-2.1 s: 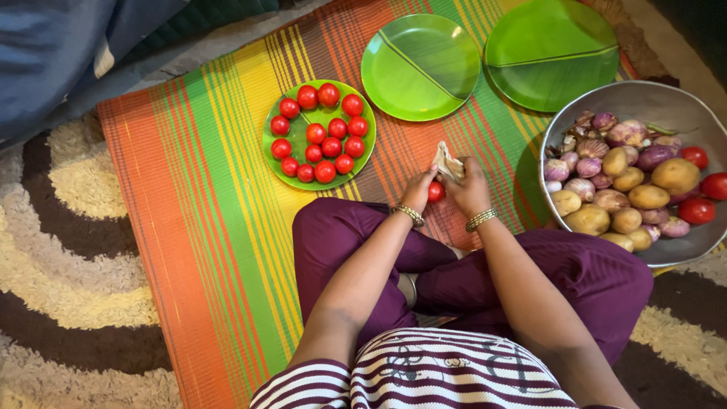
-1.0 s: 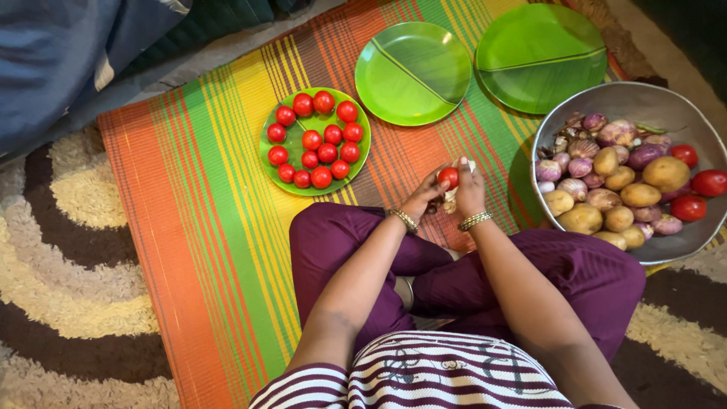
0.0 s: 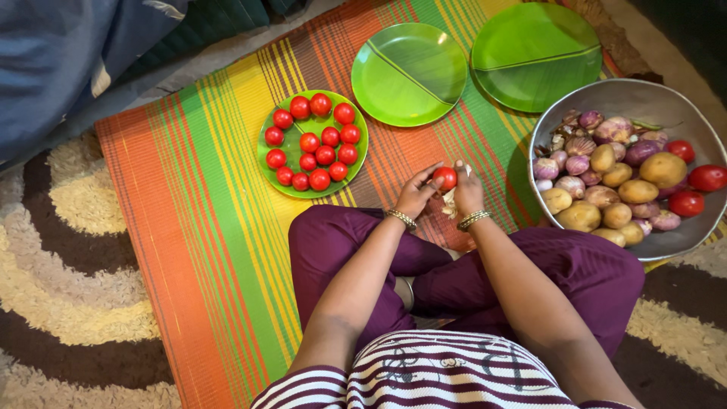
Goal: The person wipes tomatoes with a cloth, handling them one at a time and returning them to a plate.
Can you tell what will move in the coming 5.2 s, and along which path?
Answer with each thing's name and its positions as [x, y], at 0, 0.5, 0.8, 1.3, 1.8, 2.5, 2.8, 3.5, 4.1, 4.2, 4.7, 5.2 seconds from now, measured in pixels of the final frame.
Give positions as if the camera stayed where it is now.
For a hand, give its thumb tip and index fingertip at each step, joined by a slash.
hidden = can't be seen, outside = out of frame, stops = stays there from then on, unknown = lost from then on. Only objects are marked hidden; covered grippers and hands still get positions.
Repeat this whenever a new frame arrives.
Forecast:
small off-white cloth: [451, 198] [451, 198] [447, 195] [449, 204] [452, 181] [446, 203] [448, 179] [453, 181] [449, 190] [444, 183] [438, 188] [446, 183]
red tomato: [444, 178] [445, 180] [438, 173] [446, 175] [442, 173] [440, 176] [435, 176] [441, 178] [438, 174] [431, 169] [421, 174] [434, 171]
left hand: [443, 181]/[443, 164] [442, 185]/[444, 165] [433, 174]/[435, 161] [451, 191]/[443, 162] [443, 190]/[436, 159] [446, 193]/[437, 164] [444, 190]/[436, 158] [448, 190]/[436, 167] [439, 175]/[431, 164] [431, 170]/[426, 164] [404, 163]/[422, 166] [421, 170]/[428, 167]
right hand: [460, 159]/[455, 164] [462, 160]/[451, 170] [457, 160]/[449, 168] [465, 160]/[451, 169] [437, 167]/[445, 170] [454, 165]/[445, 177] [451, 162]/[443, 175] [451, 165]/[447, 170] [457, 160]/[449, 167] [444, 166]/[443, 172] [430, 176]/[432, 176] [433, 175]/[439, 164]

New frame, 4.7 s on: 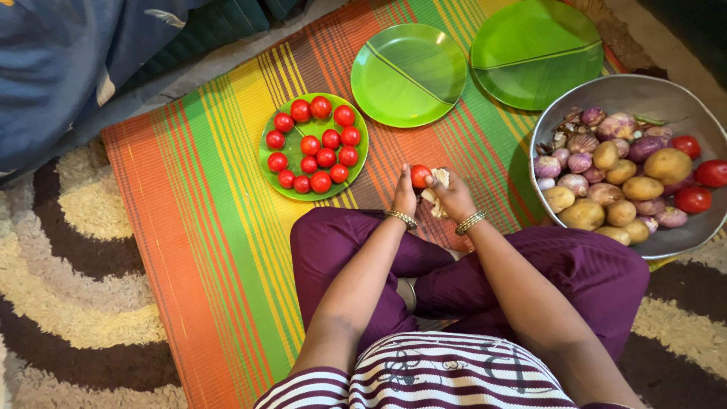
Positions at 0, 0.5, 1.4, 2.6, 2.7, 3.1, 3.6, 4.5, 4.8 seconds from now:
small off-white cloth: [436, 190] [444, 185] [453, 173] [452, 190] [453, 191] [436, 186] [445, 187] [427, 214] [428, 223]
red tomato: [419, 176] [432, 173] [431, 178] [436, 182] [437, 183] [424, 184] [431, 193] [349, 151] [274, 146]
left hand: [402, 165]/[420, 168] [418, 171]/[426, 169] [415, 171]/[438, 182] [446, 190]/[437, 176] [441, 187]/[438, 181] [409, 173]/[420, 186] [420, 174]/[430, 197] [368, 156]/[338, 147] [291, 144]/[262, 147]
right hand: [427, 178]/[430, 178] [430, 177]/[437, 165] [455, 163]/[461, 157] [451, 165]/[448, 179] [451, 166]/[448, 183] [417, 190]/[431, 178] [438, 176]/[435, 183] [419, 208]/[429, 212] [414, 211]/[426, 219]

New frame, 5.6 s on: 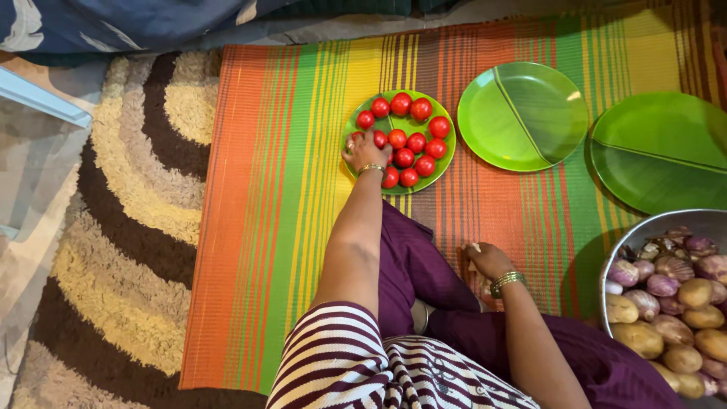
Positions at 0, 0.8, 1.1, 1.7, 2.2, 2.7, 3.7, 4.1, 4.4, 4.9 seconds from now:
small off-white cloth: [474, 254] [472, 258] [473, 261] [467, 261] [649, 256] outside outside [525, 243] [521, 237] [516, 245]
red tomato: outside outside outside outside outside outside outside [523, 223] [503, 227] [512, 226]
left hand: [390, 149]/[372, 130] [385, 145]/[368, 133] [380, 143]/[377, 134] [404, 154]/[401, 142] [420, 151]/[414, 131] [427, 155]/[419, 138] [464, 170]/[465, 157] [501, 220]/[512, 225] [505, 229]/[507, 229] [502, 221]/[510, 224]
right hand: [467, 248]/[473, 254] [464, 249]/[469, 257] [463, 250]/[471, 262] [462, 255]/[470, 258] [649, 248]/[642, 241] outside outside [540, 209]/[531, 214] [525, 214]/[516, 222] [536, 214]/[520, 225]

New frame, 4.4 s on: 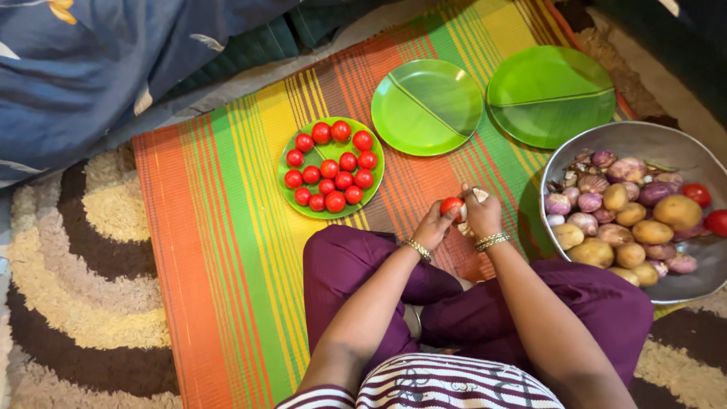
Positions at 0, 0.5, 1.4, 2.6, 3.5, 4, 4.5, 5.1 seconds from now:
small off-white cloth: [469, 209] [468, 218] [487, 196] [473, 208] [489, 213] [485, 215] [485, 215] [463, 223]
red tomato: [451, 207] [458, 203] [454, 207] [468, 195] [491, 198] [486, 200] [486, 200] [455, 210]
left hand: [453, 208]/[455, 207] [448, 202]/[455, 202] [454, 212]/[455, 202] [451, 197]/[449, 183] [466, 260]/[468, 252] [458, 258]/[461, 254] [456, 223]/[463, 221] [456, 217]/[448, 201]
right hand: [464, 188]/[460, 198] [473, 184]/[464, 199] [485, 177]/[488, 180] [459, 195]/[462, 186] [476, 196]/[494, 194] [472, 196]/[486, 194] [471, 197]/[486, 195] [463, 197]/[455, 200]

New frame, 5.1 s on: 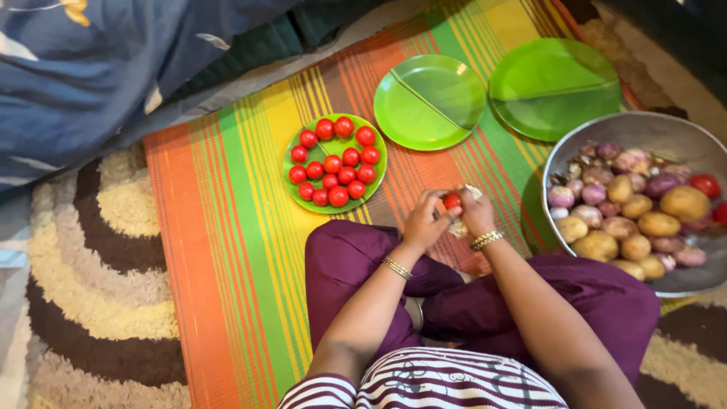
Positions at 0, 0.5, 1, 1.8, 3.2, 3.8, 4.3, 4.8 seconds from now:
small off-white cloth: [462, 216] [461, 212] [458, 205] [454, 201] [447, 203] [455, 208] [448, 203] [438, 207]
red tomato: [452, 202] [448, 198] [445, 202] [441, 200] [430, 202] [436, 199] [430, 194] [423, 194]
left hand: [454, 209]/[445, 193] [446, 207]/[443, 187] [451, 214]/[448, 190] [437, 213]/[439, 184] [443, 212]/[432, 181] [444, 208]/[429, 178] [432, 197]/[430, 185] [434, 202]/[426, 178]
right hand: [461, 190]/[453, 193] [461, 180]/[458, 187] [451, 186]/[452, 190] [432, 203]/[442, 192] [442, 202]/[438, 188] [449, 190]/[445, 185] [436, 196]/[435, 183] [431, 198]/[431, 188]

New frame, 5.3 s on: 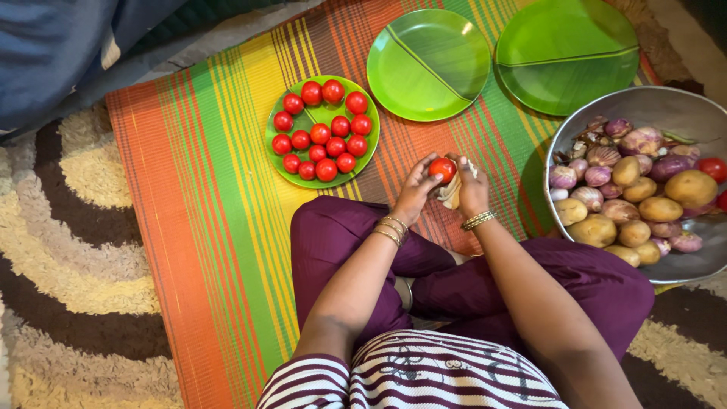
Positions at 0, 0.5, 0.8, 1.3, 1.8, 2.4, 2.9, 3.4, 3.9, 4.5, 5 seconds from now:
small off-white cloth: [453, 189] [444, 182] [455, 188] [460, 202] [478, 211] [433, 183] [422, 155] [470, 140] [437, 157] [466, 146] [459, 151]
red tomato: [442, 169] [445, 174] [446, 176] [453, 187] [465, 204] hidden hidden [450, 160] [427, 154] [440, 161] [443, 160]
left hand: [440, 174]/[437, 154] [439, 183]/[440, 165] [444, 183]/[441, 158] [445, 191]/[451, 173] [463, 232]/[458, 195] [402, 146]/[440, 167] [391, 146]/[418, 172] [445, 145]/[452, 157] [412, 149]/[428, 165] [444, 159]/[443, 152] [433, 151]/[444, 147]
right hand: [463, 157]/[448, 153] [431, 175]/[428, 163] [455, 159]/[445, 154] [457, 170]/[449, 168] [485, 179]/[478, 180] [418, 182]/[436, 158] [397, 160]/[420, 151] [458, 135]/[455, 140] [421, 159]/[433, 142] [449, 135]/[449, 145] [441, 143]/[445, 141]

